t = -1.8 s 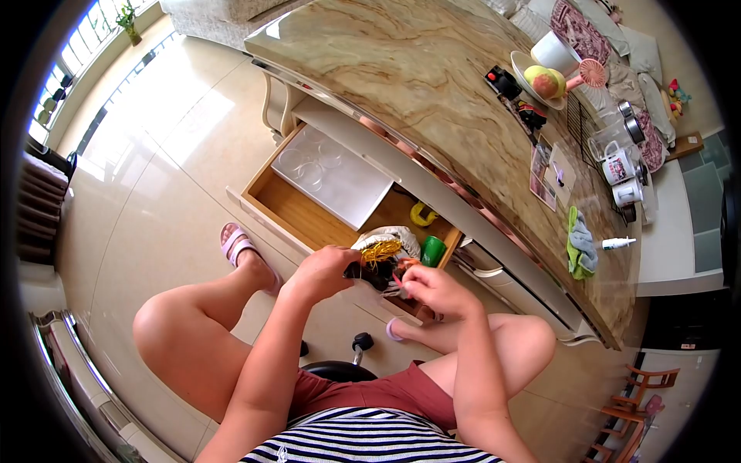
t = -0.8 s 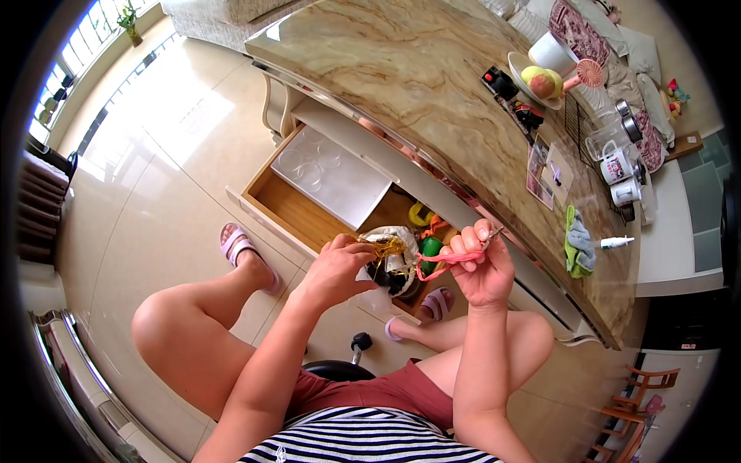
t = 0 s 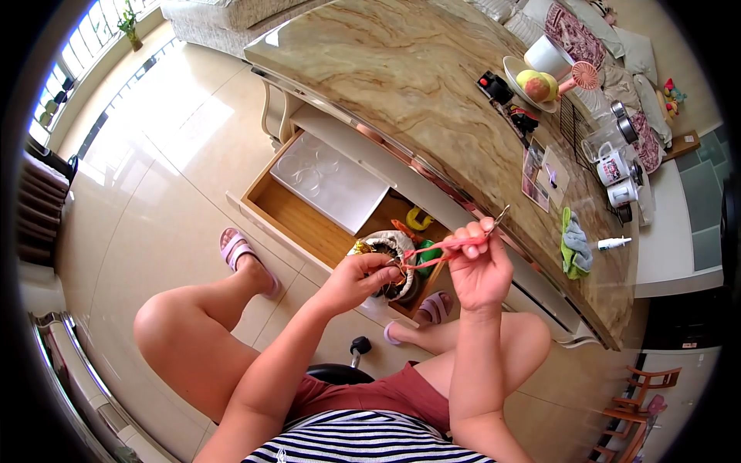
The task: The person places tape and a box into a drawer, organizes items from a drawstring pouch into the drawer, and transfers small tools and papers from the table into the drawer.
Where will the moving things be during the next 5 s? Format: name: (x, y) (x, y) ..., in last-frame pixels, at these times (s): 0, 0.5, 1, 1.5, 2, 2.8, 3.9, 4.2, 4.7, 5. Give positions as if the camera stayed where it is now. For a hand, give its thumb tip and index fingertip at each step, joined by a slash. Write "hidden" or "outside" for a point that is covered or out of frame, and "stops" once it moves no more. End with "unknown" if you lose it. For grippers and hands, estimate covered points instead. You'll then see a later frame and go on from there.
keys on red cord: (447, 247) (445, 243) (443, 243) (437, 243) (434, 240) (405, 252) (428, 237) (432, 239) (458, 236) (437, 242)
bundle of gold twist ties: (361, 248) (361, 248) (361, 248) (361, 248) (361, 248) (361, 248) (361, 248) (361, 248) (380, 253) (370, 255)
left hand: (397, 275)/(398, 272) (386, 260)/(399, 264) (384, 257)/(394, 259) (382, 257)/(390, 255) (381, 258)/(388, 255) (385, 263)/(390, 262) (392, 265)/(395, 261) (390, 277)/(390, 275) (370, 271)/(374, 274) (351, 252)/(349, 257)
right hand: (497, 230)/(491, 230) (506, 230)/(499, 238) (502, 229)/(496, 234) (497, 230)/(490, 229) (484, 230)/(478, 230) (422, 243)/(414, 241) (438, 236)/(440, 233) (443, 235)/(447, 234) (469, 236)/(468, 235) (443, 241)/(446, 239)

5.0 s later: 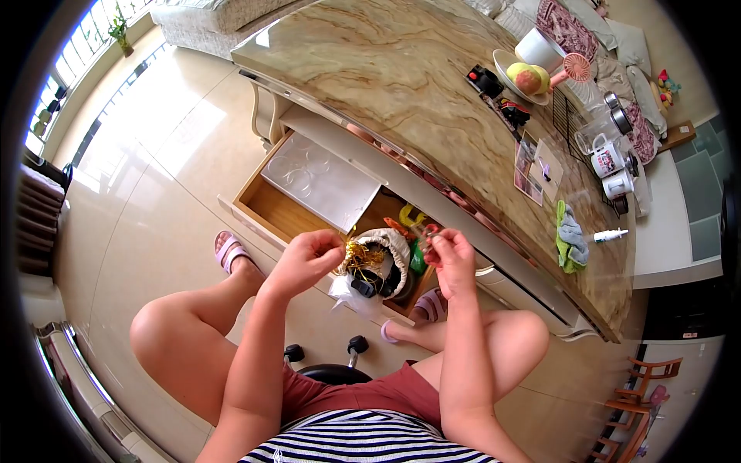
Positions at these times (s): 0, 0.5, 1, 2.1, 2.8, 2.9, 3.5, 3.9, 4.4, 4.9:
keys on red cord: (430, 240) (395, 257) (410, 245) hidden hidden hidden hidden hidden hidden hidden
bundle of gold twist ties: (361, 255) (363, 253) (373, 256) (383, 269) hidden hidden hidden hidden hidden hidden
left hand: (341, 252)/(340, 257) (349, 260)/(343, 260) (361, 258)/(359, 257) (372, 275)/(371, 271) (392, 266)/(395, 253) (381, 278)/(380, 266) (353, 274)/(347, 255) (357, 271)/(339, 257) (359, 295)/(349, 264) (364, 251)/(364, 246)
right hand: (435, 238)/(438, 236) (397, 259)/(402, 256) (412, 249)/(418, 247) (395, 256)/(397, 247) (400, 250)/(399, 244) (399, 250)/(398, 244) (395, 290)/(395, 268) (386, 270)/(394, 264) (397, 246)/(407, 240) (398, 247)/(407, 234)

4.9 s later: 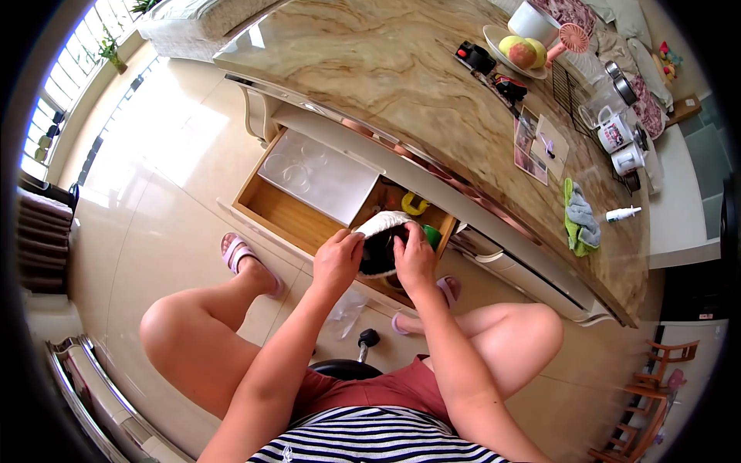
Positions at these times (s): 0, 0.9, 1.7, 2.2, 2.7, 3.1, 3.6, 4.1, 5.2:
cream drawstring pouch: (383, 242) (380, 235) (371, 236) (371, 227) (368, 231) (376, 240) (391, 233) (377, 233) (383, 236)
small clear plastic bag: (346, 311) (346, 311) (346, 311) (329, 244) (316, 258) (312, 318) (377, 283) (331, 223) hidden
left hand: (362, 244)/(362, 238) (357, 278)/(358, 269) (332, 291)/(317, 285) (340, 283)/(335, 276) (326, 296)/(323, 293) (302, 283)/(295, 290) (355, 254)/(368, 251) (357, 262)/(343, 237) (351, 260)/(347, 253)
right hand: (398, 237)/(407, 223) (383, 241)/(382, 234) (395, 237)/(387, 232) (405, 228)/(396, 222) (391, 222)/(381, 219) (394, 241)/(386, 238) (362, 269)/(367, 242) (390, 250)/(385, 242) (415, 235)/(413, 224)

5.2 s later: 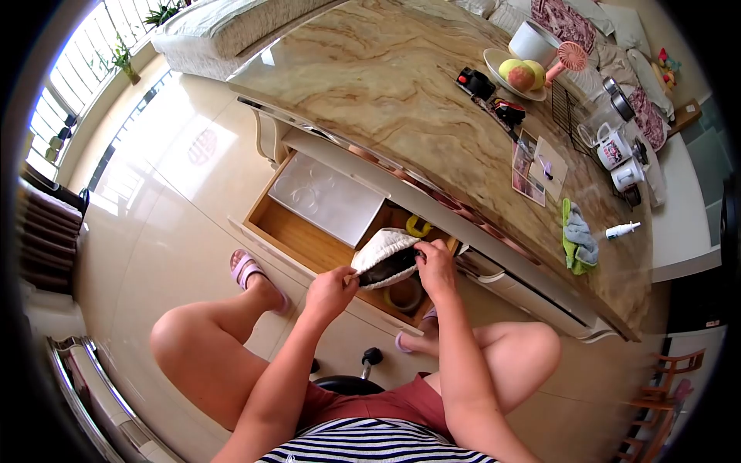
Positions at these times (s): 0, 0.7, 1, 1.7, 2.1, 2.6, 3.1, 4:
cream drawstring pouch: (387, 257) (383, 259) (382, 270) (380, 259) (381, 259) (372, 258) stops
left hand: (356, 280)/(352, 273) (337, 285)/(333, 284) (343, 301)/(338, 299) (343, 283)/(338, 280) (344, 274)/(336, 272) (298, 266)/(297, 266) (297, 267)/(292, 261) (330, 251)/(333, 257)
right hand: (418, 257)/(416, 246) (430, 248)/(428, 243) (423, 278)/(418, 271) (417, 254)/(411, 245) (422, 261)/(412, 257) (464, 232)/(457, 232) (458, 245)/(455, 232) (402, 266)/(407, 268)

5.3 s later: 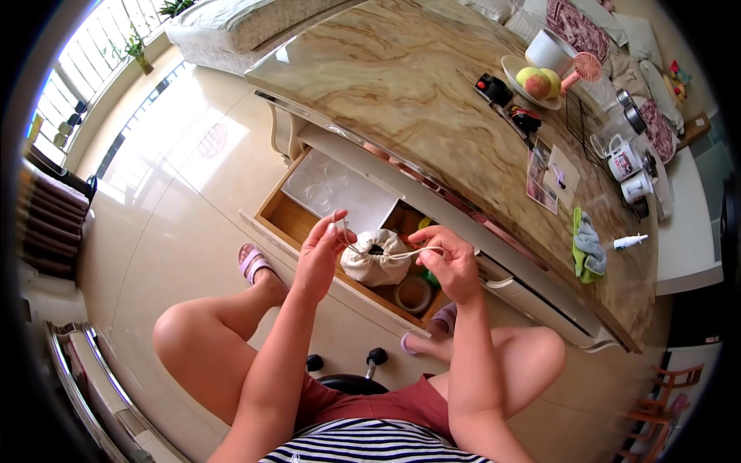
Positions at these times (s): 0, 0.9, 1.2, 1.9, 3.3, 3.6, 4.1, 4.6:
left hand: (332, 226)/(345, 214) (363, 226)/(381, 232) (358, 225)/(379, 237) (375, 239)/(379, 241) (367, 271)/(369, 253) (351, 252)/(353, 266) (309, 258)/(312, 263) (388, 272)/(379, 235)
right hand: (426, 252)/(427, 260) (401, 227)/(403, 228) (429, 219)/(424, 218) (399, 249)/(394, 247) (384, 250)/(387, 249) (388, 251)/(391, 248) (401, 249)/(403, 247) (404, 257)/(405, 252)

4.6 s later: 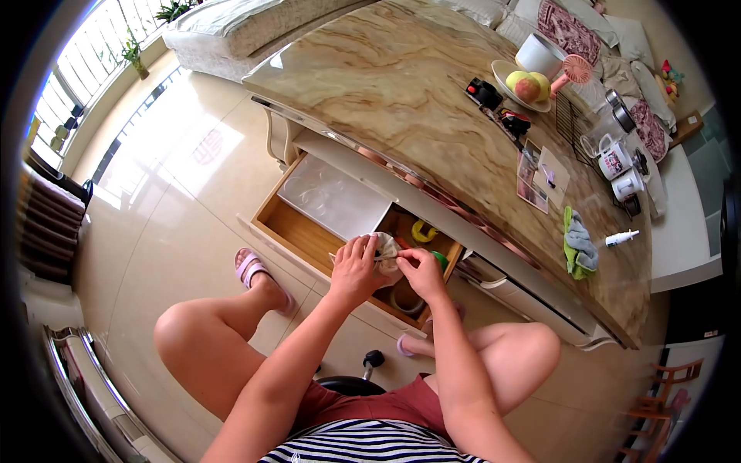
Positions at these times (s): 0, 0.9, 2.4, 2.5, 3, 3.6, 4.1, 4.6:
cream drawstring pouch: (383, 257) (388, 265) (395, 242) (395, 244) (397, 240) (395, 239) (395, 240) (401, 241)
left hand: (383, 273)/(373, 237) (372, 263)/(376, 261) (378, 245)/(375, 241) (378, 249)/(377, 248) (383, 246)/(384, 250) (376, 243)/(380, 249) (374, 251)/(372, 261) (385, 253)/(393, 230)
right hand: (398, 258)/(400, 254) (409, 257)/(403, 252) (412, 252)/(425, 237) (411, 254)/(422, 240) (396, 261)/(412, 239) (388, 254)/(399, 224) (387, 258)/(389, 229) (391, 266)/(421, 231)

